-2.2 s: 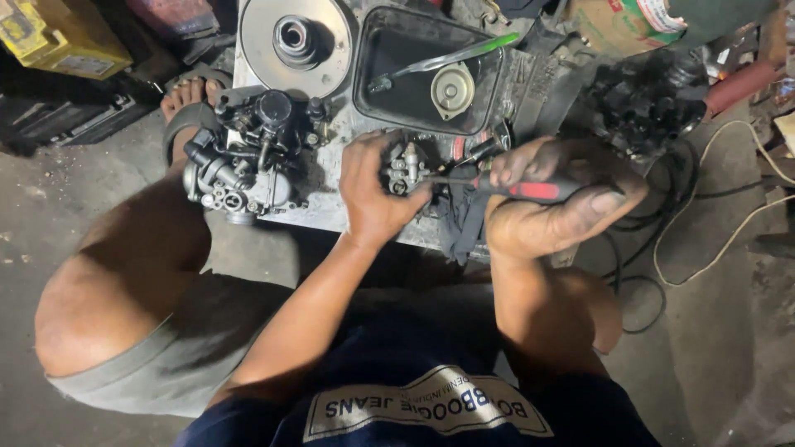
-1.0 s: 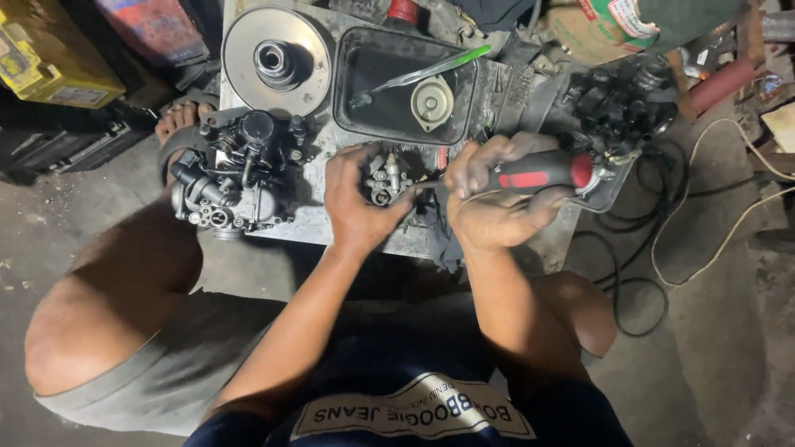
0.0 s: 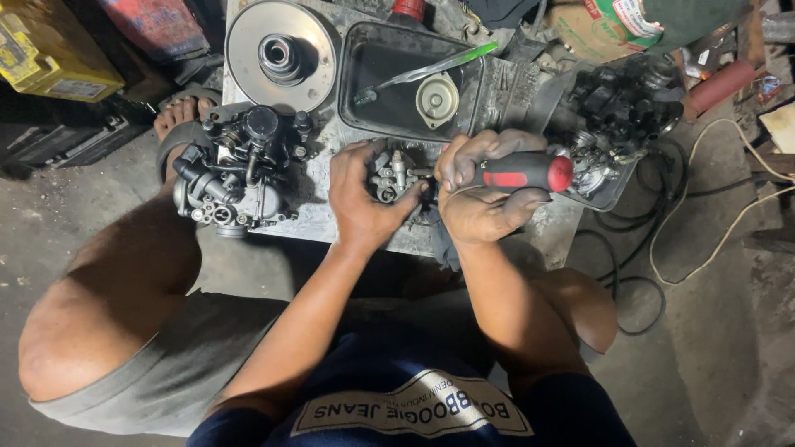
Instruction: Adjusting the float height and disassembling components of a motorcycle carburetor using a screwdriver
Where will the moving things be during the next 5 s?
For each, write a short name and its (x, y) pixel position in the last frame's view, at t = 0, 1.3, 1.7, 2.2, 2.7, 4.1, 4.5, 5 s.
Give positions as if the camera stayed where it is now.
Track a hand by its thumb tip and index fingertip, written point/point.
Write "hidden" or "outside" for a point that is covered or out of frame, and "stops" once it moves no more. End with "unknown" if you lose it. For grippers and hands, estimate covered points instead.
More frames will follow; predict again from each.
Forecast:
red and black screwdriver: (493, 175) (492, 186) (499, 175) (506, 178) (505, 175) (534, 140) (517, 139) (517, 141)
small silver carburetor body: (393, 176) (395, 174) (396, 173) (395, 171) (397, 172) (396, 171) (402, 162) (411, 166)
left hand: (425, 179)/(384, 147) (421, 183)/(384, 145) (421, 181)/(385, 145) (421, 181)/(385, 145) (423, 180)/(385, 147) (405, 212)/(363, 139) (413, 194)/(369, 147) (430, 182)/(390, 132)
right hand: (554, 195)/(501, 153) (596, 201)/(541, 167) (573, 187)/(554, 164) (576, 195)/(542, 176) (569, 175)/(540, 171) (495, 130)/(501, 118) (476, 133)/(479, 122) (478, 135)/(482, 124)

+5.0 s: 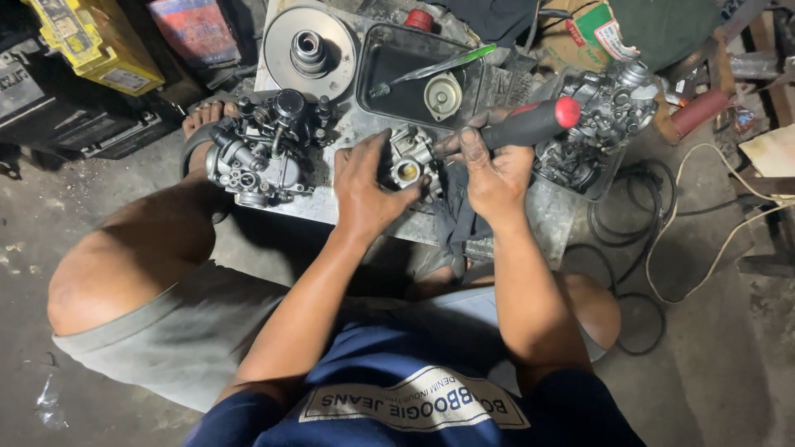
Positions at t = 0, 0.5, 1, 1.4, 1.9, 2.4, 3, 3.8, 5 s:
red and black screwdriver: (499, 135) (514, 135) (547, 129) (542, 128) (456, 122) (501, 134) (464, 141) (439, 133) (518, 120)
small silver carburetor body: (409, 163) (411, 164) (413, 171) (413, 172) (413, 171) (421, 169) (401, 168) (397, 167) (399, 176)
left hand: (425, 179)/(391, 131) (423, 181)/(392, 137) (410, 203)/(411, 185) (408, 194)/(408, 187) (412, 192)/(421, 186) (420, 199)/(367, 149) (430, 217)/(371, 128) (418, 198)/(368, 120) (424, 210)/(402, 149)
right hand: (466, 129)/(469, 122) (477, 127)/(479, 122) (514, 118)/(513, 115) (506, 117)/(501, 110) (424, 155)/(438, 141) (451, 154)/(461, 147) (425, 161)/(438, 167) (431, 162)/(430, 157) (510, 118)/(488, 130)

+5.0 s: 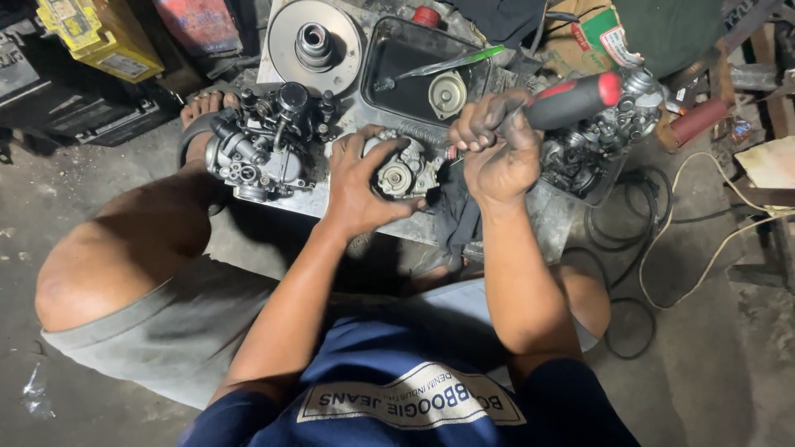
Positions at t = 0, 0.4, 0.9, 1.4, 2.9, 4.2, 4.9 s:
red and black screwdriver: (528, 117) (505, 120) (492, 123) (479, 138) (490, 131) (479, 172) (494, 164)
left hand: (427, 206)/(407, 144) (424, 216)/(416, 161) stops
right hand: (521, 114)/(497, 126) (496, 114)/(474, 134) (478, 123)/(462, 139) (445, 135)/(535, 73) (547, 115)/(542, 90) (484, 159)/(507, 112) (514, 142)/(520, 107)

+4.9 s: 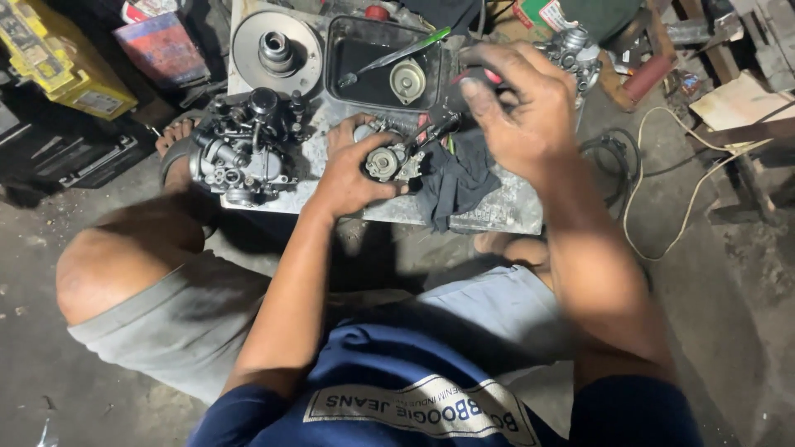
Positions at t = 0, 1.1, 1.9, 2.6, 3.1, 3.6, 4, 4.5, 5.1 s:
red and black screwdriver: (453, 110) (456, 92) (460, 87) (451, 82) (453, 79) (455, 80) (452, 81) (449, 65) (437, 66)
left hand: (401, 194)/(397, 143) (397, 197)/(394, 141) (348, 149)/(391, 97) (390, 164)/(373, 96) (399, 156)/(362, 134) (395, 154)/(372, 113) (396, 158)/(384, 125) (397, 158)/(375, 111) (384, 148)/(370, 104)
right hand: (467, 85)/(466, 53) (461, 88)/(471, 29) (450, 82)/(473, 26) (449, 73)/(466, 20) (450, 67)/(468, 16) (463, 73)/(468, 7) (445, 69)/(463, 12) (446, 54)/outside (424, 45)/outside

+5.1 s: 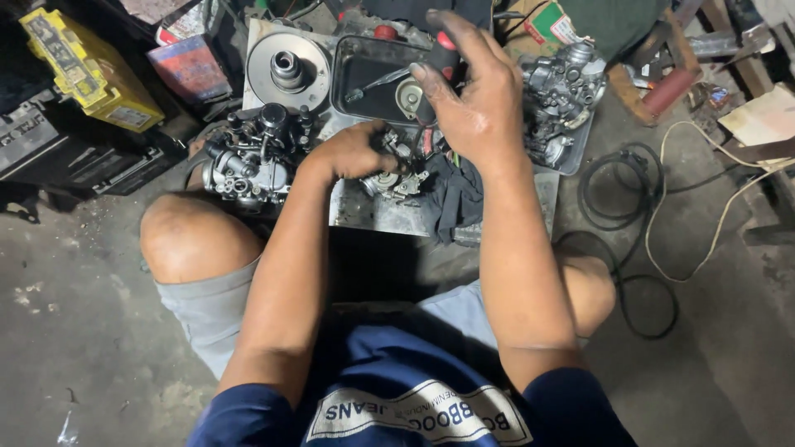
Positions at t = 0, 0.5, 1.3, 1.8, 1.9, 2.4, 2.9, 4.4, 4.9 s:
red and black screwdriver: (430, 94) (444, 110) (451, 115) (453, 114) (452, 114) (449, 113) (449, 109) stops
right hand: (418, 75)/(436, 18) (445, 110)/(456, 47) (440, 99)/(452, 48) (465, 102)/(471, 45) (452, 103)/(467, 47) (441, 104)/(456, 44) (444, 101)/(461, 36) (442, 90)/(453, 37) (439, 92)/(452, 36)

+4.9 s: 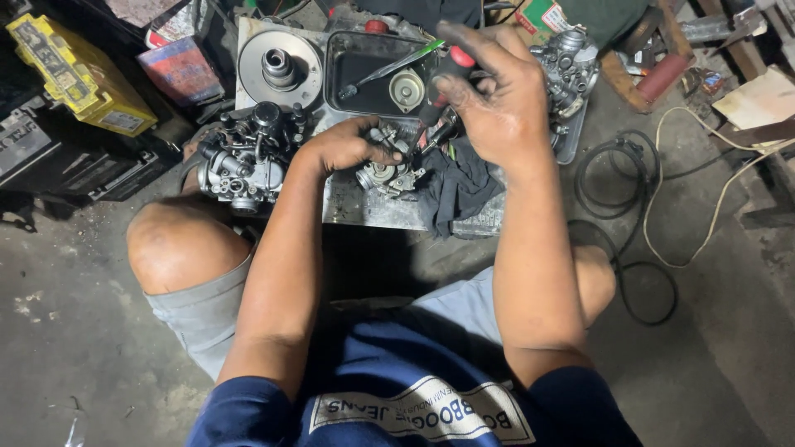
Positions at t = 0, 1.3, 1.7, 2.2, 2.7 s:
red and black screwdriver: (437, 101) (433, 85) (429, 83) (430, 87) (437, 85)
left hand: (393, 163)/(370, 124) (392, 154)/(361, 144) (378, 139)/(371, 147) (378, 143)/(366, 146) (390, 180)/(404, 124)
right hand: (432, 85)/(442, 29) (437, 63)/(432, 11) (431, 64)/(425, 7) (430, 65)/(428, 13) (437, 66)/(434, 13)

